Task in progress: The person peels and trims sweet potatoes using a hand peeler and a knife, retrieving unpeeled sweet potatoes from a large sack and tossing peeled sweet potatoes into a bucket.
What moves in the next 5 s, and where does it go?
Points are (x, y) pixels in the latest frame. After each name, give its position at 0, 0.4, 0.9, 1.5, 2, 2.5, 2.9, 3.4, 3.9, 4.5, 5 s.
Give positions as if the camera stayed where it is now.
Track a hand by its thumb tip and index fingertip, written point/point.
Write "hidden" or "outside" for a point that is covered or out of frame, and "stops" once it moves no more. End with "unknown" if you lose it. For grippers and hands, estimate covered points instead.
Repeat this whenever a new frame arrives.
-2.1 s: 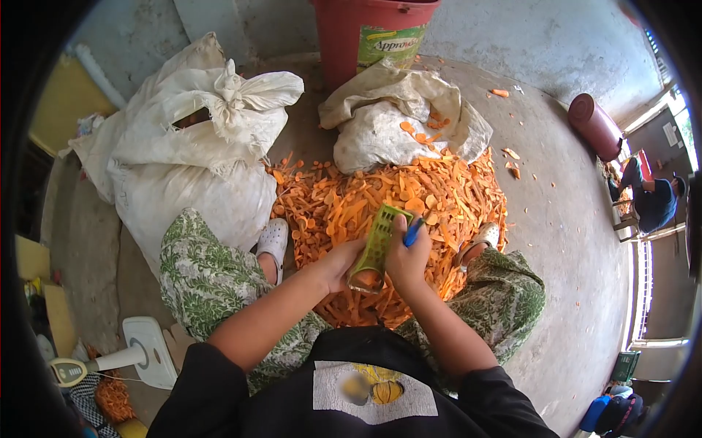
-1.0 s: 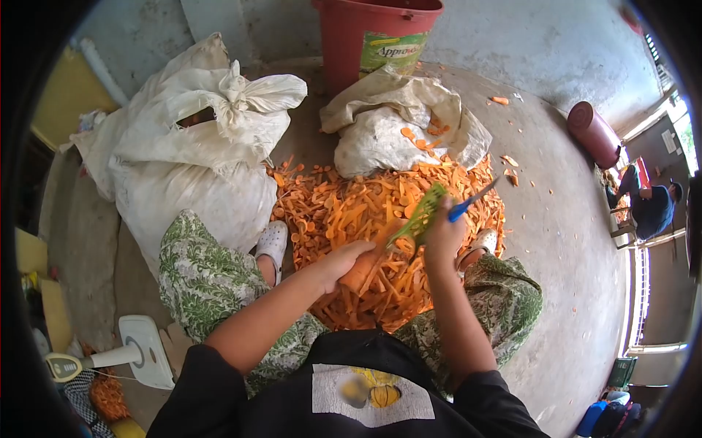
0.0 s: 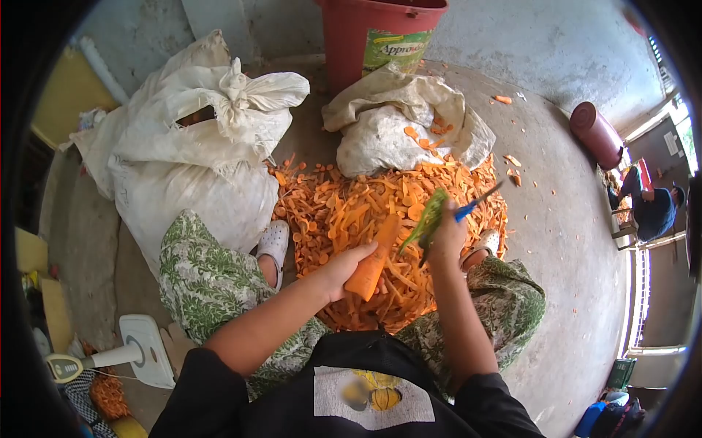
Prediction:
green hand peeler: (427, 222) (380, 252) (419, 228) (457, 210) (401, 266) (397, 280) (386, 266) (390, 260) (392, 276) (395, 272) (387, 294)
blue-handled knife: (473, 204) (421, 224) (469, 208) (488, 204) (393, 236) (393, 234) (401, 212) (401, 219) (375, 241) (390, 239) (367, 268)
long orange sweet potato: (373, 260) (374, 283) (377, 267) (388, 268) (365, 237) (371, 261) (366, 232) (361, 237) (366, 226) (366, 238) (347, 281)
left hand: (376, 243)/(387, 260) (371, 248)/(389, 261) (376, 249)/(390, 266) (387, 253)/(394, 264) (368, 253)/(363, 236) (373, 272)/(374, 254) (370, 243)/(367, 216) (359, 257)/(366, 233) (366, 246)/(368, 226) (363, 255)/(365, 235) (329, 277)/(341, 265)
right hand: (450, 200)/(441, 212) (402, 221)/(397, 234) (445, 203)/(430, 215) (484, 198)/(473, 201) (409, 248)/(410, 239) (387, 245)/(391, 252) (381, 225)/(370, 225) (389, 221)/(392, 226) (396, 253)/(399, 248) (394, 248)/(394, 247) (385, 276)/(391, 281)

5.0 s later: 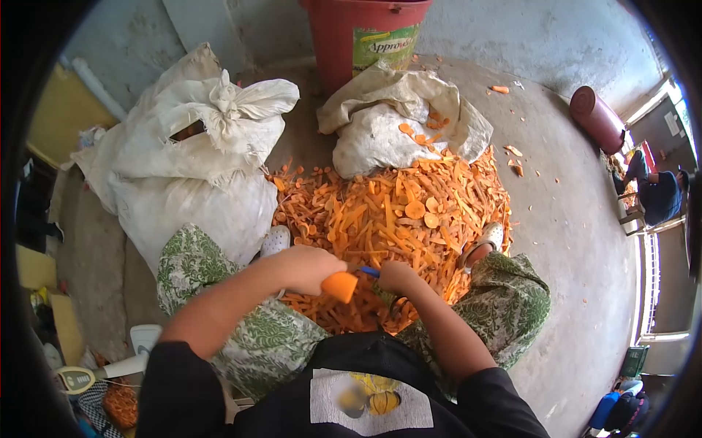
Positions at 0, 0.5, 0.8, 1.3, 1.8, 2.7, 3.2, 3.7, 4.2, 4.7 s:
green hand peeler: (385, 296) (406, 284) (424, 274) (423, 255) (416, 256) (406, 254) (407, 256) (417, 226) (387, 230) (431, 207)
blue-handled knife: (364, 269) (391, 255) (415, 243) (420, 225) (408, 226) (398, 227) (403, 225) (468, 179) (437, 198) (464, 196)
tapered orange sweet potato: hidden hidden hidden hidden hidden (187, 143) (147, 132) (303, 214) (372, 270) (384, 275)

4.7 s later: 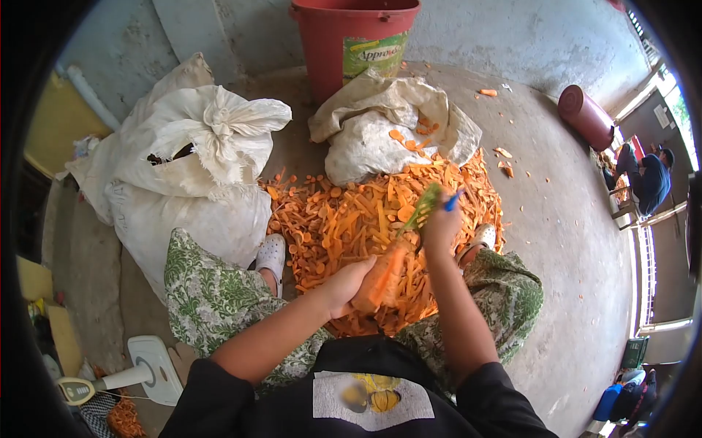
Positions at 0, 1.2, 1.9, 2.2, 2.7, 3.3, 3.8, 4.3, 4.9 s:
green hand peeler: (422, 210) (368, 243) (368, 242) (410, 214) (370, 239) (365, 245) (394, 224) (412, 216) (380, 236)
blue-handled knife: (454, 198) (402, 219) (397, 218) (451, 195) (399, 215) (398, 220) (439, 199) (455, 197) (416, 220)
tapered orange sweet potato: (381, 276) (364, 276) (364, 275) (365, 268) (367, 273) (360, 278) (362, 273) (365, 270) (361, 276)
left hand: (370, 252)/(390, 265) (356, 241)/(377, 251) (360, 246)/(379, 257) (364, 246)/(383, 261) (364, 242)/(382, 251) (359, 242)/(377, 253) (366, 247)/(381, 259) (365, 248)/(382, 264) (359, 243)/(377, 257)
right hand: (440, 194)/(430, 205) (391, 209)/(388, 223) (394, 208)/(394, 219) (432, 192)/(423, 203) (385, 209)/(388, 220) (388, 212)/(384, 229) (418, 199)/(411, 212) (434, 195)/(425, 204) (406, 206)/(402, 214)

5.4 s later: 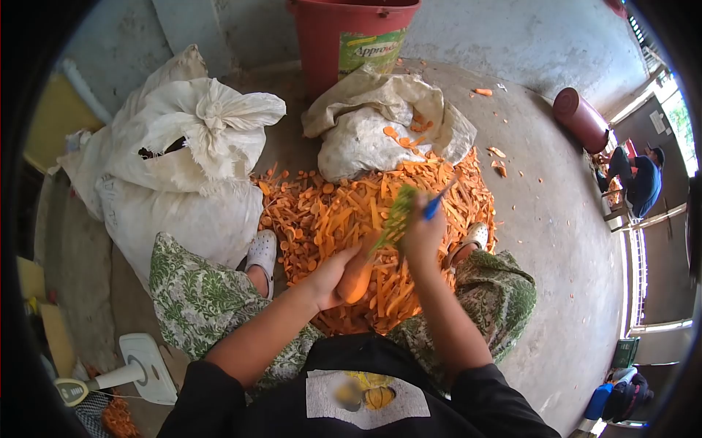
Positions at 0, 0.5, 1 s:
green hand peeler: (396, 219) (416, 209) (428, 204)
blue-handled knife: (438, 199) (459, 192) (464, 198)
right hand: (418, 198)/(411, 203) (438, 194)/(424, 199) (443, 191)/(431, 199)

